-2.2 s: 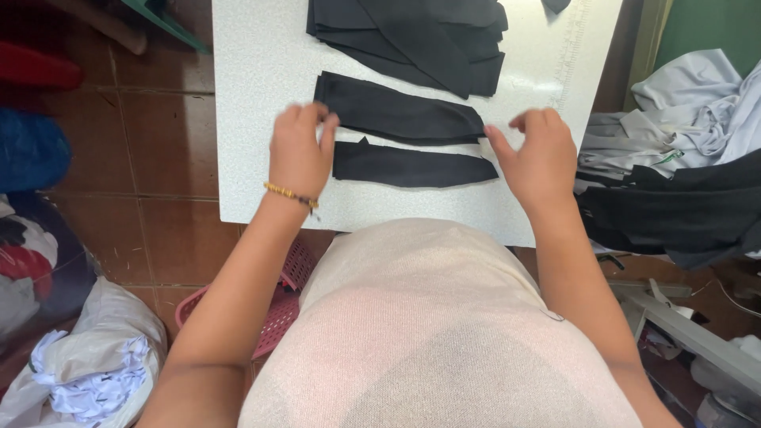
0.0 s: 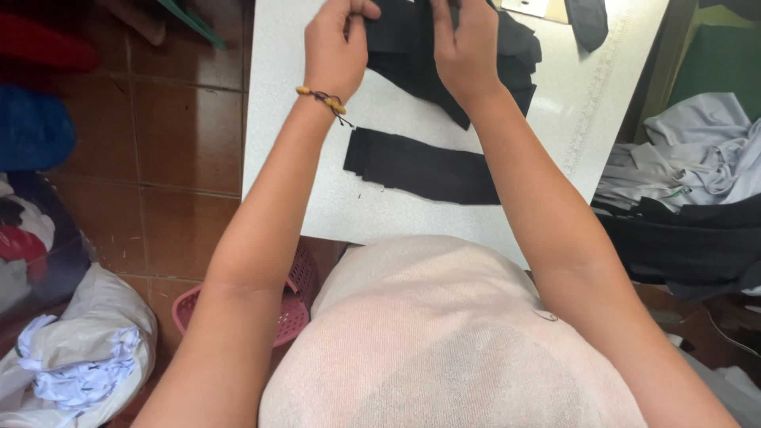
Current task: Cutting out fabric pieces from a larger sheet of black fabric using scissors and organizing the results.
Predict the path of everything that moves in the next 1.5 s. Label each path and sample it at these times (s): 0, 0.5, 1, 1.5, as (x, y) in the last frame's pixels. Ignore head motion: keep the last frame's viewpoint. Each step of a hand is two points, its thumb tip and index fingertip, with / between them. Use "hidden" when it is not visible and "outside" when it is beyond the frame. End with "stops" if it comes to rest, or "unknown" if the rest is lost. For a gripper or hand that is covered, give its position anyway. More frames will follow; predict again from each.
black fabric strip: (416, 50) (422, 115) (428, 200) (440, 166)
left hand: (355, 14)/(375, 13) (475, 140)/(436, 142) (421, 157)/(416, 137) (368, 102)/(363, 95)
right hand: outside (406, 167)/(439, 44) (470, 255)/(453, 251) (522, 163)/(540, 177)

